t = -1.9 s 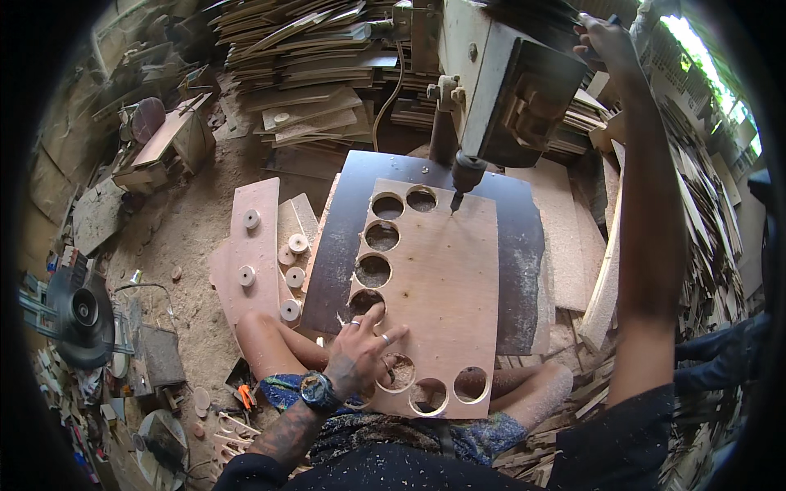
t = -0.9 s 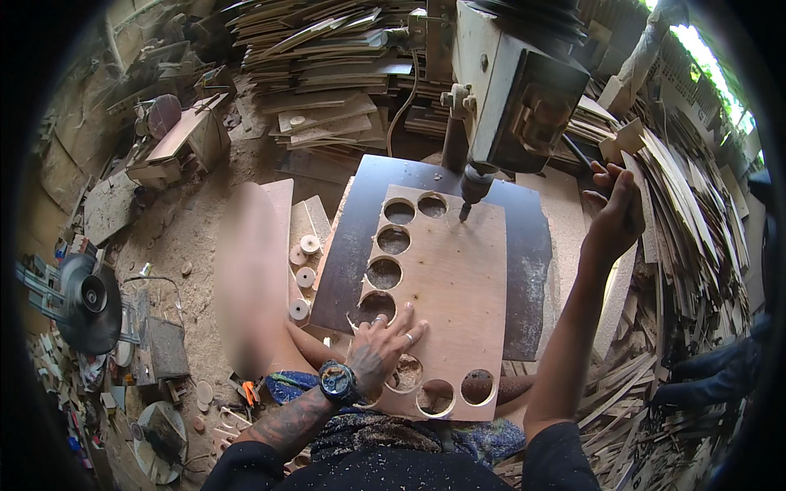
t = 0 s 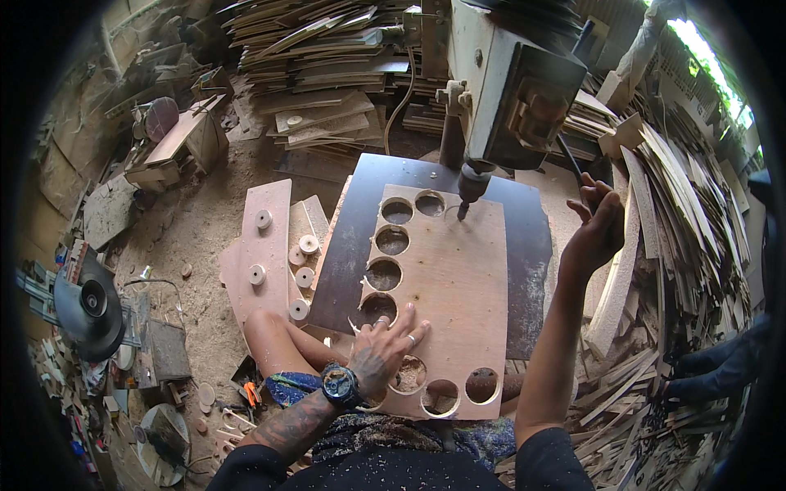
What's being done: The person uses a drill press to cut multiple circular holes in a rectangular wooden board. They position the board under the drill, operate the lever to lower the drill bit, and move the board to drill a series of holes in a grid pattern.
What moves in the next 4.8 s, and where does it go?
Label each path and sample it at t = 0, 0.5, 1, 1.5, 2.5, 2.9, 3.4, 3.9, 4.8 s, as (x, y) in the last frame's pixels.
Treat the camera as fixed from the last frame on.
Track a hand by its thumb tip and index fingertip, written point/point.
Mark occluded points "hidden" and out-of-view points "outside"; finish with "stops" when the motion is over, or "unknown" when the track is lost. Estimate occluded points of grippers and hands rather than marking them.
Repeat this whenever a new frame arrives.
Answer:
wooden board with circular holes: (438, 300) (438, 299) (370, 324) (323, 299) (403, 307) (406, 308) stops
drill press feed lever: (576, 168) (607, 135) (594, 40) (596, 40) (598, 42) (598, 62) (587, 153) (581, 164) (573, 171)
left hand: (398, 356)/(426, 323) (394, 356)/(426, 324) (336, 390)/(356, 354) (306, 366)/(313, 324) (360, 366)/(387, 343) (370, 371)/(391, 343) stops
right hand: (616, 196)/(593, 181) (636, 117)/(618, 119) (578, 20)/(579, 34) (581, 17)/(582, 33) (582, 21)/(584, 32) (598, 27)/(590, 39) (631, 160)/(611, 153) (623, 189)/(601, 174) (612, 203)/(588, 188)

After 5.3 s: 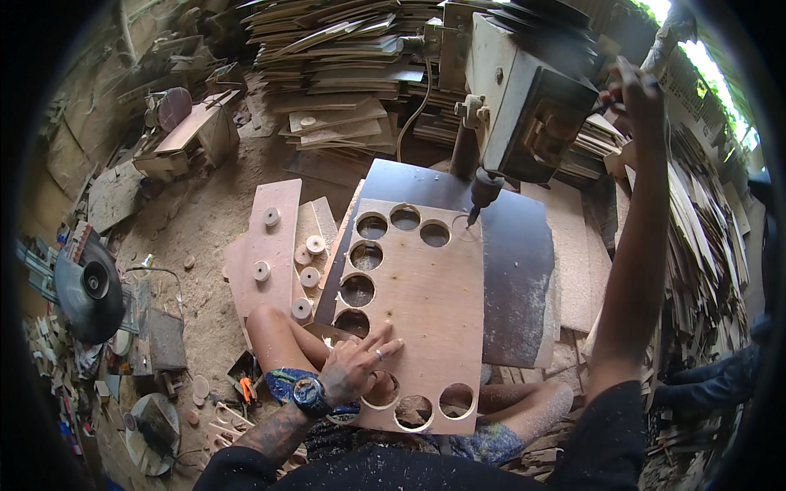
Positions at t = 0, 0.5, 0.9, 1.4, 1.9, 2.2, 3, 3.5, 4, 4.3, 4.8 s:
wooden board with circular holes: (413, 312) (298, 282) (323, 304) (437, 307) (462, 294) (470, 291) stops
drill press feed lever: (607, 106) (605, 63) (606, 64) (602, 61) (600, 57) (601, 59) (601, 163) (589, 173) (584, 179) (582, 183) (587, 176)
left hand: (374, 374)/(399, 344) (295, 366)/(298, 328) (316, 372)/(317, 334) (390, 361)/(417, 339) (426, 347)/(427, 307) (436, 342)/(432, 301) (436, 340)/(423, 302) stops
right hand: (617, 59)/(607, 67) (591, 38)/(594, 54) (596, 40)/(596, 56) (590, 45)/(583, 53) (586, 41)/(585, 51) (587, 40)/(587, 50) (635, 162)/(619, 158) (630, 191)/(610, 182) (624, 207)/(602, 193) (619, 212)/(597, 198) (629, 196)/(608, 185)

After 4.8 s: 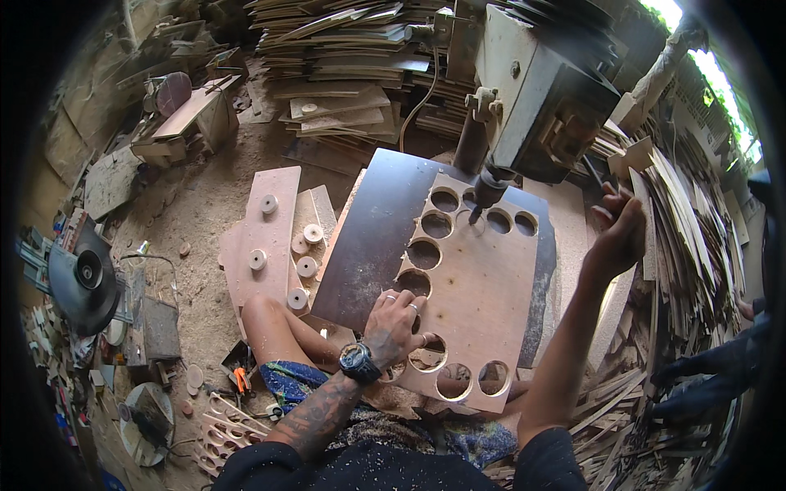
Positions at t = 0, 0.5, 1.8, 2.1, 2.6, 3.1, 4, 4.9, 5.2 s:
wooden board with circular holes: (469, 286) (440, 290) (434, 295) (461, 282) (499, 276) stops
drill press feed lever: (597, 177) (616, 64) (615, 62) (615, 60) (615, 60) (624, 103) (598, 171) (594, 174) (624, 127)
left hand: (431, 336)/(422, 299) (409, 347)/(396, 307) (354, 331)/(352, 264) (381, 338)/(372, 275) (433, 340)/(430, 327) (438, 339)/(427, 329) (439, 339)/(428, 328) (439, 338)/(427, 329) (445, 340)/(433, 294)
right hand: (638, 200)/(617, 187) (602, 42)/(600, 55) (600, 40)/(601, 55) (600, 40)/(601, 55) (602, 40)/(599, 53) (634, 66)/(624, 71) (638, 191)/(619, 180) (637, 199)/(616, 185) (644, 99)/(630, 103)

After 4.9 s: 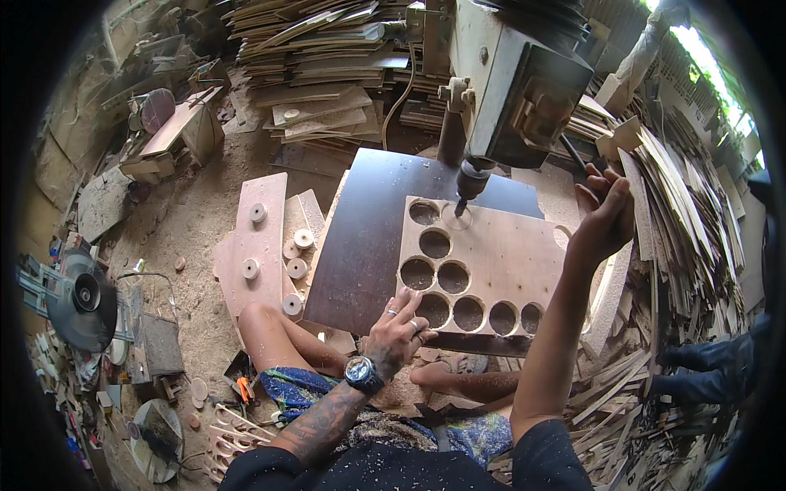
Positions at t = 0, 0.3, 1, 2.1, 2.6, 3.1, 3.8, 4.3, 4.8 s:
wooden board with circular holes: (494, 269) (495, 268) (347, 270) (366, 269) (456, 260) (470, 261) stops
drill press feed lever: (578, 158) (607, 107) (599, 44) (601, 42) (595, 42) (602, 64) (586, 152) (584, 161) (579, 164)
left hand: (433, 336)/(421, 327) (439, 337)/(424, 292) (265, 347)/(248, 299) (291, 349)/(275, 293) (406, 340)/(385, 285) (424, 338)/(402, 285) stops
right hand: (625, 180)/(602, 168) (626, 77)/(612, 82) (586, 25)/(584, 36) (582, 23)/(584, 37) (580, 25)/(576, 36) (600, 33)/(593, 45) (629, 163)/(610, 157) (626, 180)/(605, 169) (623, 188)/(600, 176)

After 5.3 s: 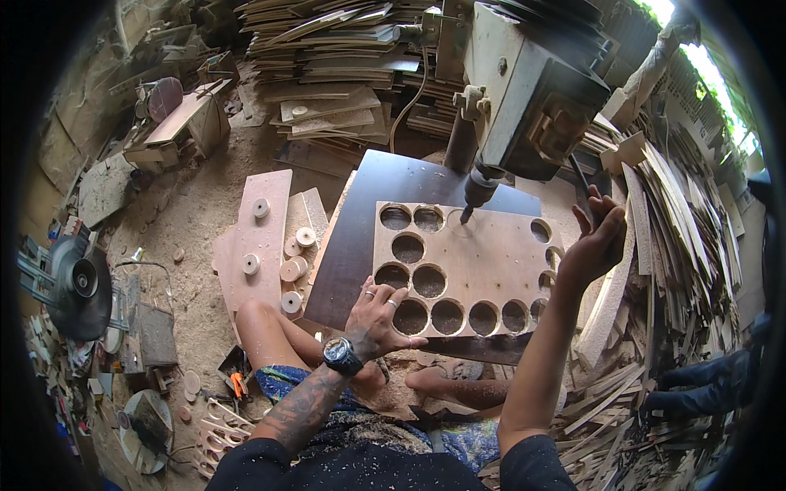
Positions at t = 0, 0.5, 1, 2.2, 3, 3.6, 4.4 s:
wooden board with circular holes: (470, 268) (471, 267) (472, 267) (328, 258) (447, 268) (444, 269) (442, 274)
drill press feed lever: (581, 180) (580, 183) (579, 183) (610, 61) (609, 60) (618, 100) (598, 176)
left hand: (424, 342)/(404, 289) (423, 342)/(405, 289) (424, 342)/(405, 288) (264, 347)/(240, 299) (392, 342)/(372, 288) (391, 346)/(369, 293) (390, 348)/(370, 295)
right hand: (622, 210)/(599, 195) (615, 215)/(597, 199) (616, 212)/(597, 197) (597, 44)/(593, 54) (597, 47)/(589, 54) (625, 72)/(616, 74) (635, 189)/(617, 178)

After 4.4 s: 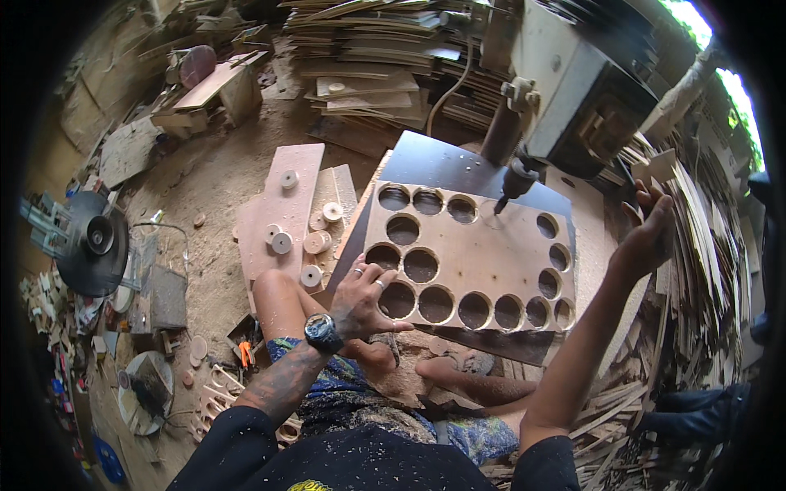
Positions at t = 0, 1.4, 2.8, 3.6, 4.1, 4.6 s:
wooden board with circular holes: (469, 259) (470, 257) (456, 253) (368, 231) (442, 252) (441, 255)
drill press feed lever: (631, 182) (614, 185) (649, 71) (649, 69) (647, 68) (659, 102)
left hand: (409, 328)/(395, 272) (408, 327)/(394, 268) (386, 324)/(367, 271) (295, 314)/(276, 265) (367, 323)/(356, 266) (365, 323)/(354, 269)
right hand: (665, 199)/(649, 186) (644, 221)/(627, 202) (637, 48)/(637, 63) (634, 46)/(633, 60) (633, 47)/(632, 57) (661, 72)/(651, 77)

